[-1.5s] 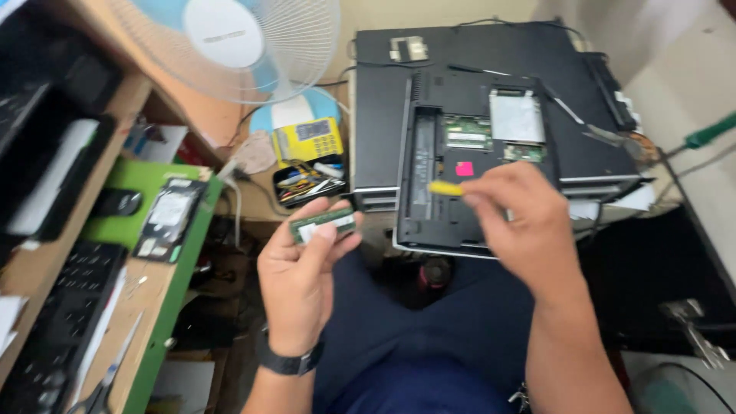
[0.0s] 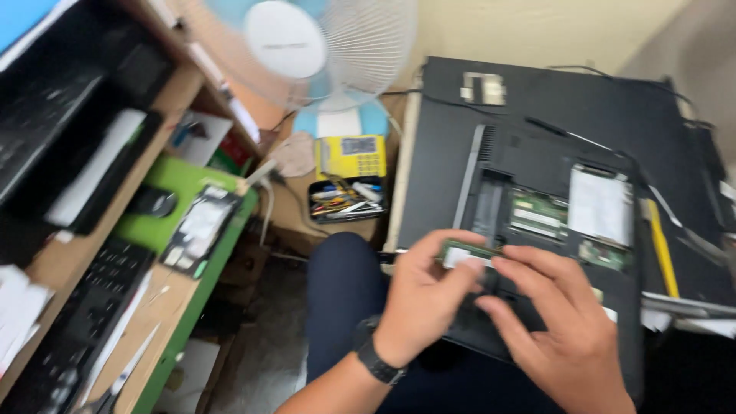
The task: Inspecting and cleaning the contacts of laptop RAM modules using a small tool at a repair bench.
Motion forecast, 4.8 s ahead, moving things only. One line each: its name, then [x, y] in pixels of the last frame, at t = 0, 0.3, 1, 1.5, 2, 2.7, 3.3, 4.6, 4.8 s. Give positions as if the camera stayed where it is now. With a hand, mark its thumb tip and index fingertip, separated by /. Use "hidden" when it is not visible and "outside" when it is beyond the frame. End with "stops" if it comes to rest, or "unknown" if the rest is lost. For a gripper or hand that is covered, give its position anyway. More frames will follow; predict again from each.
green laptop RAM module: [469, 256] [445, 257] [422, 251] [439, 245] [432, 244] [434, 240] [437, 240] [426, 335] [441, 375]
left hand: [475, 261]/[483, 243] [451, 262]/[455, 236] [337, 210]/[341, 206] [358, 200]/[361, 209] [353, 200]/[366, 192] [355, 200]/[360, 201] [359, 199]/[362, 202] [423, 330]/[425, 345] [436, 376]/[430, 393]
right hand: [486, 296]/[498, 265] [467, 277]/[467, 261] [439, 267]/[441, 250] [458, 271]/[454, 244] [450, 260]/[449, 247] [454, 259]/[451, 244] [455, 257]/[455, 244] [457, 364]/[462, 347] [486, 345]/[468, 324]

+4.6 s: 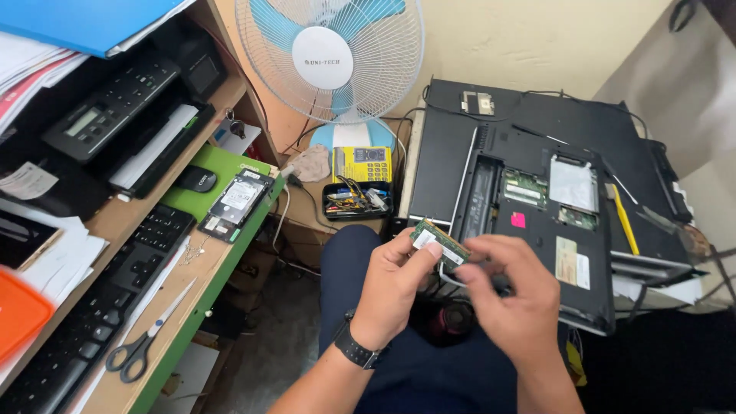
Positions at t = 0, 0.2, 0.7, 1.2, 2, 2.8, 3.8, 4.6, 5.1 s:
green laptop RAM module: [440, 245] [453, 274] [471, 313] [443, 280] [427, 278] [447, 324] [447, 378] [449, 365] [447, 343]
metal tweezers: hidden hidden hidden [522, 306] [524, 294] [568, 344] [568, 401] [559, 378] [556, 365]
left hand: [437, 245]/[439, 257] [449, 276]/[444, 289] [468, 312]/[467, 330] [442, 280]/[462, 280] [447, 283]/[440, 266] [468, 331]/[468, 306] [469, 379]/[469, 350] [471, 371]/[471, 343] [467, 353]/[464, 322]
right hand: [465, 264]/[469, 246] [486, 256]/[471, 246] [474, 280]/[454, 278] [563, 267]/[546, 271] [526, 306]/[515, 254] [540, 339]/[542, 314] [540, 389]/[541, 382] [528, 369]/[538, 354] [524, 356]/[534, 339]

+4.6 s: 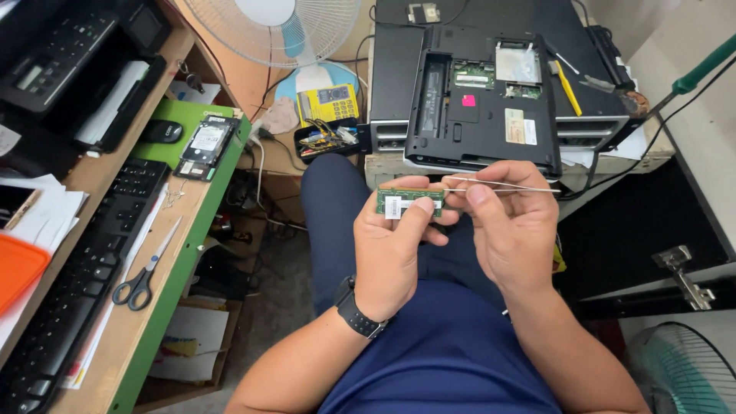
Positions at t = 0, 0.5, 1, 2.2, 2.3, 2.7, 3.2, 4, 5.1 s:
green laptop RAM module: [409, 204] [406, 190] [405, 121] [414, 138] [414, 139] [413, 140] [410, 143] stops
metal tweezers: [501, 187] [497, 176] [513, 101] [519, 122] [519, 126] [519, 125] [516, 128] [511, 131] [509, 130]
left hand: [428, 201]/[426, 183] [424, 190]/[420, 171] [424, 119]/[418, 96] [435, 134]/[432, 116] [434, 137]/[432, 116] [433, 140]/[431, 121] stops
right hand: [475, 187]/[483, 175] [469, 174]/[478, 162] [481, 98]/[493, 82] [488, 118]/[498, 107] [484, 121]/[497, 112] [487, 123]/[498, 113] [484, 128]/[495, 118] [479, 129]/[490, 118] [476, 130]/[489, 119]

